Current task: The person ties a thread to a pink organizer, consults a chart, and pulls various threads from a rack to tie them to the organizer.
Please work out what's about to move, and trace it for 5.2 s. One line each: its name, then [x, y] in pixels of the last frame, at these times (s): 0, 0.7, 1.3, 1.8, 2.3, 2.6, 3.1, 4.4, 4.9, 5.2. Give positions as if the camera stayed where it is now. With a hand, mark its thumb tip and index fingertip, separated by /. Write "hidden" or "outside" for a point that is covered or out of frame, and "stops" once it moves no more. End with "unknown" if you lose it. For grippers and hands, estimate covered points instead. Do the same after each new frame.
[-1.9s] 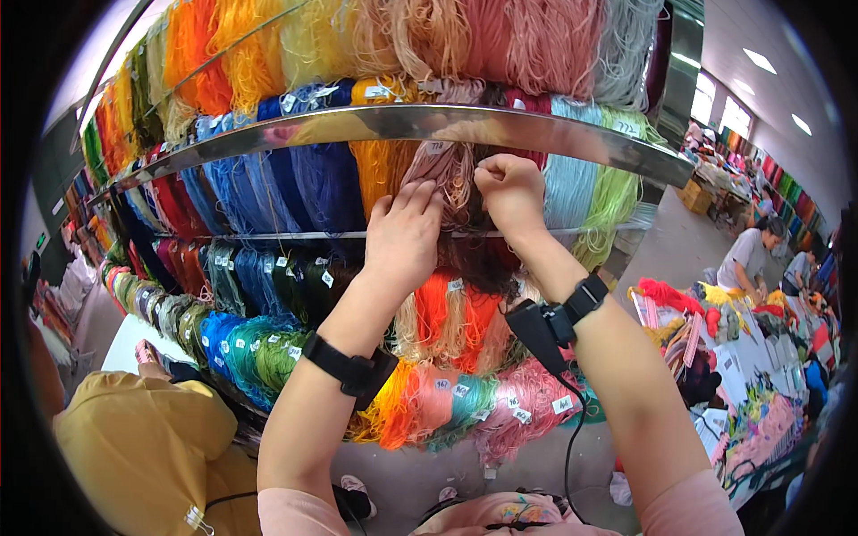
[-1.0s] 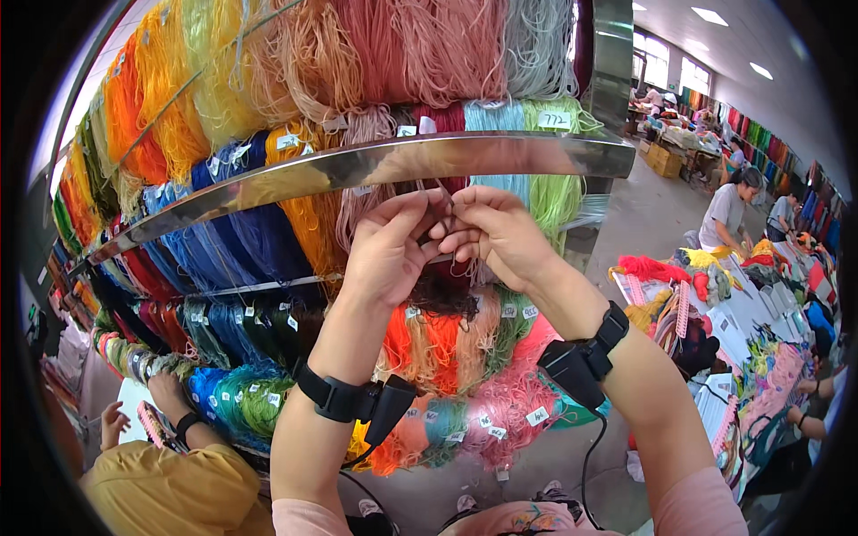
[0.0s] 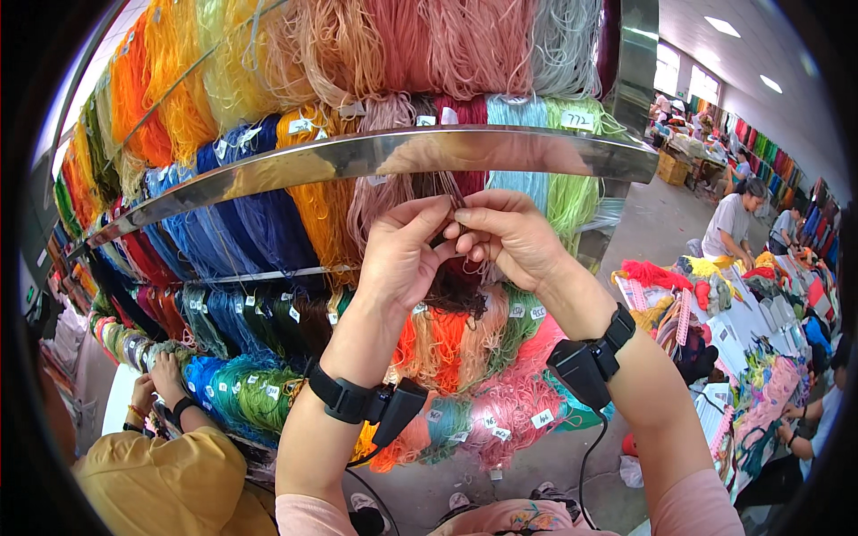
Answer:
dark brown thread strands: [453, 200] [459, 204] [464, 209] [460, 210] [457, 206] [393, 238] [373, 463] [721, 443] [805, 373] [800, 362]
left hand: [436, 202]/[450, 200] [380, 212]/[383, 213] [445, 191]/[459, 192] [449, 191]/[455, 200] [443, 182]/[460, 187] [378, 263]/[395, 265] outside [721, 448]/[715, 452] [765, 393]/[761, 398] [776, 381]/[773, 385]
right hand: [467, 209]/[458, 209] [475, 208]/[464, 206] [480, 204]/[463, 210] [476, 205]/[464, 210] [472, 218]/[459, 223] [407, 177]/[397, 163] [566, 309]/[529, 287] [724, 449]/[719, 448] [817, 377]/[816, 387] [820, 351]/[816, 352]

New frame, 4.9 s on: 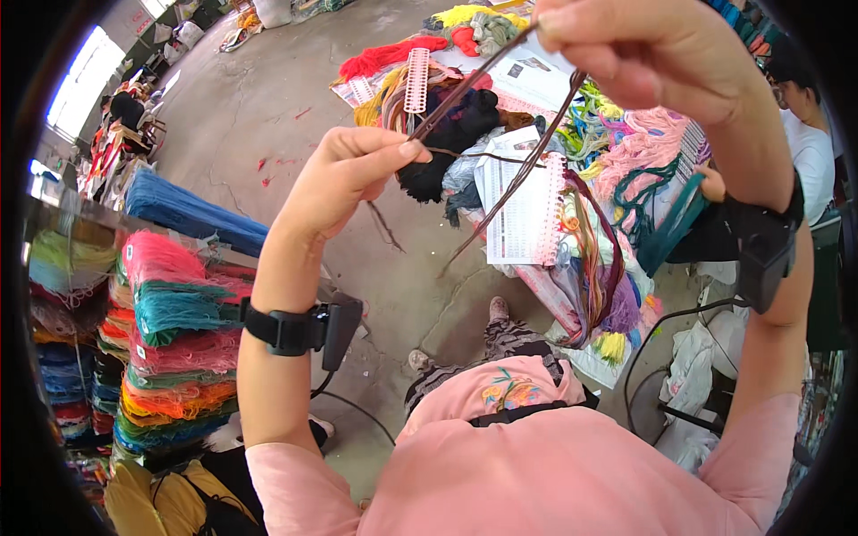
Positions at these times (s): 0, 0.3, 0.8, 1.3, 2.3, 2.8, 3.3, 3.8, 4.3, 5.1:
dark brown thread strands: [516, 43] [528, 43] [591, 137] [609, 173] [601, 178] [590, 186] [575, 189] [510, 199] [494, 192] [494, 192]
printed color chart sheet: [513, 210] [513, 210] [513, 210] [519, 204] [528, 206] [532, 210] [529, 211] [520, 212] [518, 196] [507, 220]
left hand: [413, 148]/[421, 159] [502, 99]/[510, 110] [521, 194]/[523, 198] [537, 188]/[535, 190] [541, 182]/[543, 186] [525, 176]/[525, 178] [522, 175]/[526, 177] [483, 181]/[484, 190] [441, 235]/[436, 235] [488, 238]/[486, 228]
right hand: [558, 24]/[574, 54] outside [644, 127]/[642, 127] [551, 186]/[552, 181] [549, 189]/[551, 179] [546, 191]/[549, 180] [544, 193]/[546, 180] [537, 197]/[541, 184] [563, 198]/[569, 188] [558, 242]/[566, 240]

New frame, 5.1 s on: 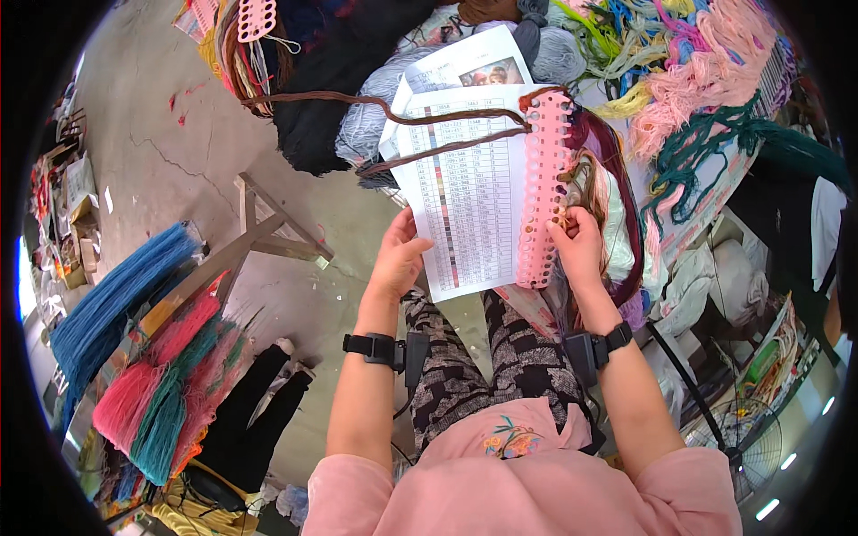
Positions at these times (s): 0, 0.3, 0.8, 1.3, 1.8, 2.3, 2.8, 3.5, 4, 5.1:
pink thread organizer with tied threads: [543, 190] [545, 191] [545, 190] [544, 190] [543, 191] [543, 191] [525, 237] [525, 237] hidden hidden
printed color chart sheet: [465, 194] [467, 194] [468, 192] [468, 192] [469, 193] [473, 184] [449, 228] [449, 228] hidden hidden
left hand: [429, 238]/[429, 206] [424, 241]/[414, 219] [428, 272]/[403, 245] [458, 262]/[456, 252] [459, 255]/[454, 246] [315, 378]/[312, 365] [270, 451]/[265, 444] [236, 467]/[231, 461] [179, 492]/[176, 486] [132, 420]/[130, 416]
right hand: [551, 225]/[564, 220] [554, 220]/[558, 222] [556, 215]/[560, 219] [556, 215]/[559, 216] [555, 212]/[559, 215] [561, 206]/[568, 203] [472, 248]/[475, 226] [249, 406]/[242, 401] [199, 434]/[188, 435] [130, 424]/[126, 421]

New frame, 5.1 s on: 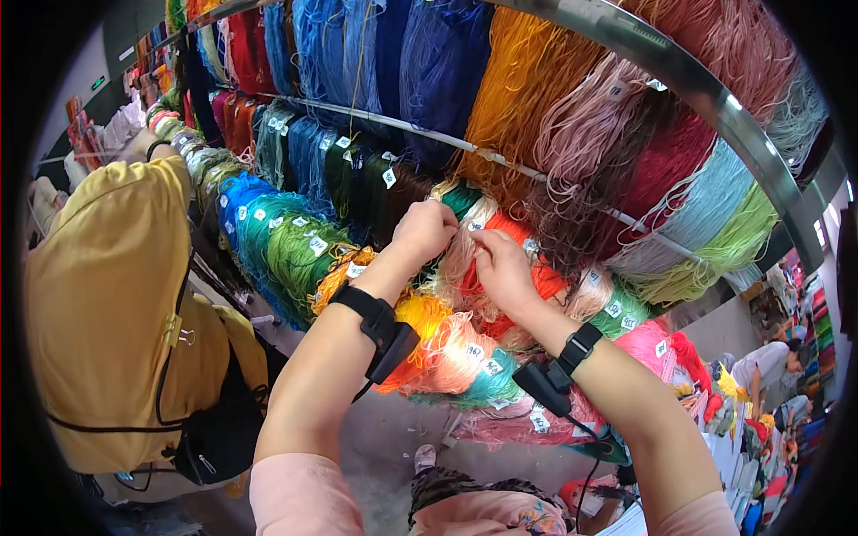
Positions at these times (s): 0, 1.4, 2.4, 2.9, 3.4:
cream thread strands: [464, 234] [456, 228] [470, 233] [426, 235] hidden
left hand: [450, 231]/[453, 228] [452, 227]/[450, 231] [459, 224]/[461, 231] [384, 268]/[392, 277] [360, 524]/[361, 525]
right hand: [484, 251]/[478, 235] [463, 237]/[458, 238] [475, 248]/[474, 251] [485, 246]/[471, 205] [491, 264]/[480, 231]

